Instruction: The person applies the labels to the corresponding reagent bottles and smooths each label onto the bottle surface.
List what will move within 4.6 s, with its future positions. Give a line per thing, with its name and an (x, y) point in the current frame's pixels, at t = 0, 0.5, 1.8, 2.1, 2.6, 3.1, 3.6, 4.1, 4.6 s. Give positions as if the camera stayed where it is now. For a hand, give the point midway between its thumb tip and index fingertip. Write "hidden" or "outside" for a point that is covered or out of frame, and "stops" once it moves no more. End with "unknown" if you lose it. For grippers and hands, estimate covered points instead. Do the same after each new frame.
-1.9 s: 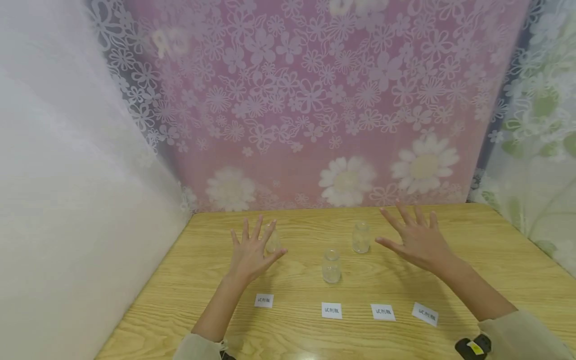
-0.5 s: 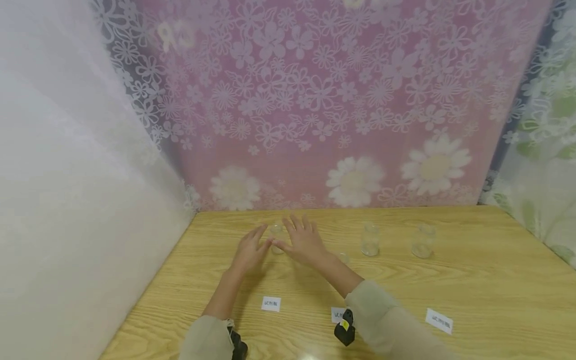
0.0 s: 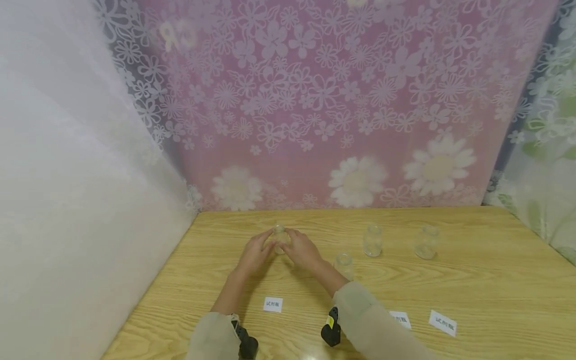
small clear glass bottle: (280, 239) (279, 243) (274, 266) (275, 270) stops
left hand: (281, 235) (281, 240) (277, 262) (276, 266) (275, 271) (273, 289) (277, 302) (279, 301) (279, 294)
right hand: (289, 236) (289, 240) (286, 263) (285, 266) (285, 271) (289, 287) (283, 302) (285, 299) (289, 289)

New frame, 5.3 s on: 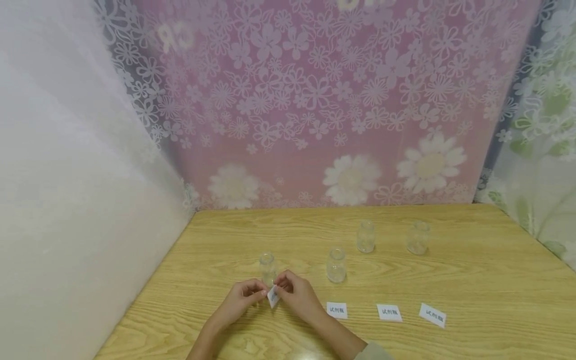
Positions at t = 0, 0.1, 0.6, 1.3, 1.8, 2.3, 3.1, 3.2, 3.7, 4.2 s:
left hand: (274, 291) (274, 292) (272, 289) (272, 291) (273, 293) (268, 287) (254, 281) stops

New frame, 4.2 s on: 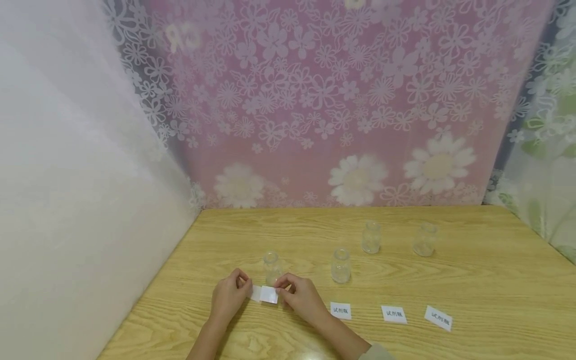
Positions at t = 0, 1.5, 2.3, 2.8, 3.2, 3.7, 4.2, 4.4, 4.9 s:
white printed label: (269, 295) (274, 289) (273, 275) stops
left hand: (255, 280) (278, 289) (269, 275) (272, 277) stops
right hand: (282, 289) (283, 281) (287, 277) (291, 273) (290, 277) stops

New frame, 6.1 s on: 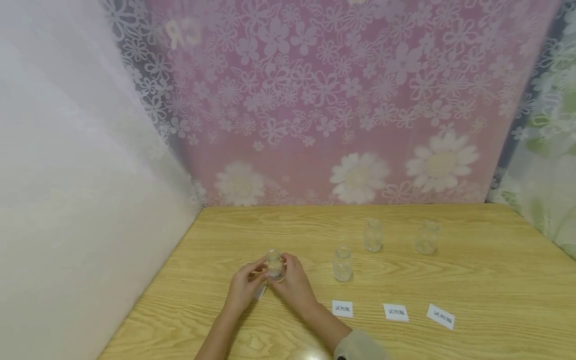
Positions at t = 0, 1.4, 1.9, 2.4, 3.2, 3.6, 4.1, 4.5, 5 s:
left hand: (274, 266) (273, 267) (272, 268) (270, 269) (270, 271) (270, 270) (270, 268) (269, 265) (291, 250)
right hand: (281, 268) (281, 267) (285, 265) (285, 267) (277, 271) (279, 270) (280, 268) (283, 265) (341, 247)

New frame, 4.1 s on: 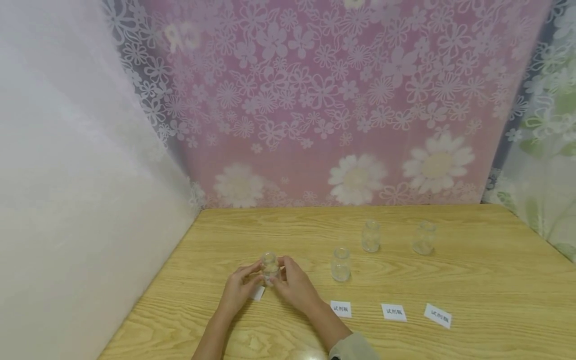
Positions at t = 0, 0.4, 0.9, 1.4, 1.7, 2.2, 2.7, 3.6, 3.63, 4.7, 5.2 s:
small clear glass bottle: (341, 265) (341, 265) (341, 265) (341, 265) (341, 265) (334, 267) (326, 269) stops
white printed label: (341, 309) (341, 309) (341, 309) (341, 309) (341, 309) (341, 309) (341, 309) (336, 307) (335, 307) (329, 303) (332, 300)
left hand: (269, 269) (268, 267) (290, 251) (334, 255) (339, 258) (335, 261) (326, 264) (337, 307) (335, 306) (330, 301) (330, 294)
right hand: (279, 269) (282, 266) (340, 247) (353, 257) (351, 261) (343, 263) (335, 265) (346, 307) (345, 306) (339, 301) (340, 294)

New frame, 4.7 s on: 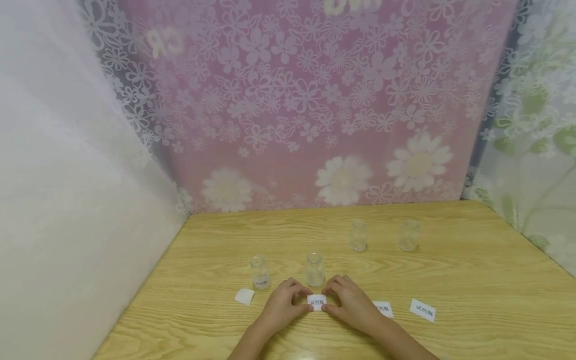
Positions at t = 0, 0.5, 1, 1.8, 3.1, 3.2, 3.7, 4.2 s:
white printed label: (317, 302) (320, 299) (321, 299) (319, 303) (316, 300) (316, 300) (317, 293) (317, 285)
white label backing paper: hidden hidden hidden hidden (309, 298) (308, 297) (301, 287) (306, 300)
left hand: (319, 300) (319, 294) (320, 297) (321, 299) (312, 290) (311, 288) (299, 281) (304, 291)
right hand: (328, 301) (329, 293) (329, 292) (326, 296) (326, 295) (326, 294) (329, 288) (332, 281)

